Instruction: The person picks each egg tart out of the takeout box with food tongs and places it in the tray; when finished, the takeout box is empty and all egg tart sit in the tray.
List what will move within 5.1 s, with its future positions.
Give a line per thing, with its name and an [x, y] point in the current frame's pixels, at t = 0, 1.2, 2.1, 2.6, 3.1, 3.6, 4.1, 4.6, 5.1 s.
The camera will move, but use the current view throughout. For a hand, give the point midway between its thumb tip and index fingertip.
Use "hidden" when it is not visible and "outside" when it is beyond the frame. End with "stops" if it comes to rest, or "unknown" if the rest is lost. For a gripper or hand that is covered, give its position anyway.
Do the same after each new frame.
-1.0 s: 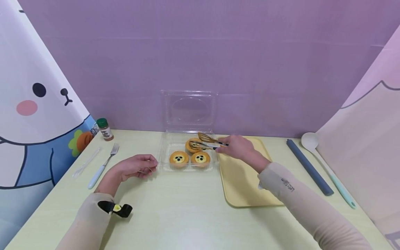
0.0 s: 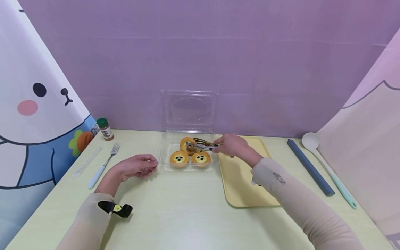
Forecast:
metal food tongs: [205, 145] [204, 144] [205, 138] [211, 136] [225, 133] [240, 135] [255, 139] [265, 146] [265, 150]
egg tart with dark berries: [188, 146] [188, 143] [188, 134] [195, 130] [210, 126] [225, 126] [241, 130] [251, 138] [250, 144]
right hand: [211, 148] [210, 146] [213, 142] [220, 140] [235, 140] [251, 142] [266, 147] [276, 154] [276, 157]

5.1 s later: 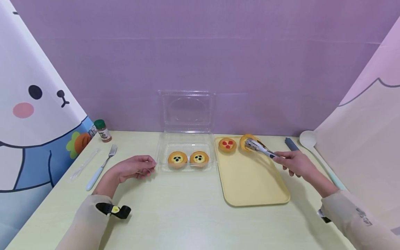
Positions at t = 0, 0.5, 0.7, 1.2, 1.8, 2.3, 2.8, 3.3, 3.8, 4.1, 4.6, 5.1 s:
metal food tongs: [262, 149] [261, 151] [261, 151] [263, 149] [264, 147] [263, 147] [263, 147] [263, 148] [263, 146] [263, 145] [262, 142] [263, 139]
right hand: [273, 156] [272, 158] [271, 158] [273, 155] [273, 152] [272, 153] [272, 153] [272, 154] [273, 152] [273, 151] [271, 148] [271, 144]

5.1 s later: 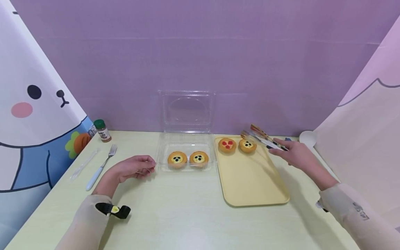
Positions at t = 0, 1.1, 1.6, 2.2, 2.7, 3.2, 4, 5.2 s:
metal food tongs: [263, 139] [231, 142] [215, 146] [201, 154] [197, 155] stops
right hand: [271, 144] [240, 146] [223, 150] [206, 155] [203, 157] stops

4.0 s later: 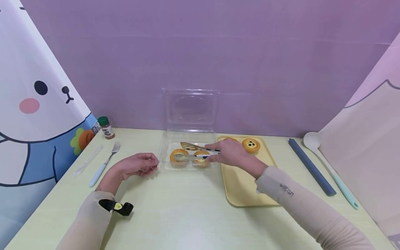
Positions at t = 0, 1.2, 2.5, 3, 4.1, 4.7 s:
metal food tongs: [199, 152] [198, 152] [190, 155] [190, 153] [200, 146] [211, 143]
egg tart with dark berries: [179, 157] [179, 157] [175, 157] [173, 153] [181, 142] [193, 138]
right hand: [204, 154] [204, 154] [199, 155] [198, 155] [209, 149] [222, 148]

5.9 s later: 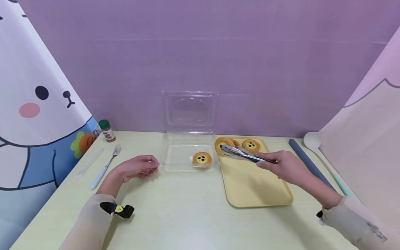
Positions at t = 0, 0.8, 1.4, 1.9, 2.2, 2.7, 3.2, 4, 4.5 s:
metal food tongs: [242, 155] [254, 166] [252, 170] [250, 171] [250, 171] [250, 172] [248, 170] [252, 165] [254, 163]
egg tart with dark berries: [224, 147] [237, 159] [235, 164] [234, 166] [233, 166] [233, 167] [231, 166] [233, 162] [234, 162]
right hand: [255, 160] [267, 171] [265, 175] [263, 177] [263, 177] [262, 178] [262, 176] [266, 172] [267, 169]

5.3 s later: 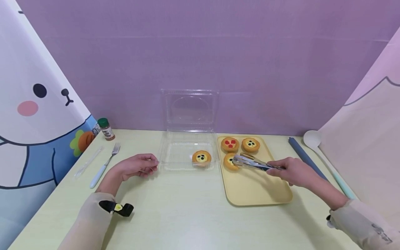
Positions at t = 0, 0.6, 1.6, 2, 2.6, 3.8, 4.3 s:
metal food tongs: [252, 162] [252, 163] [240, 147] [226, 148] [217, 151] stops
right hand: [266, 169] [266, 168] [252, 151] [236, 151] [224, 152] [222, 150] [222, 149]

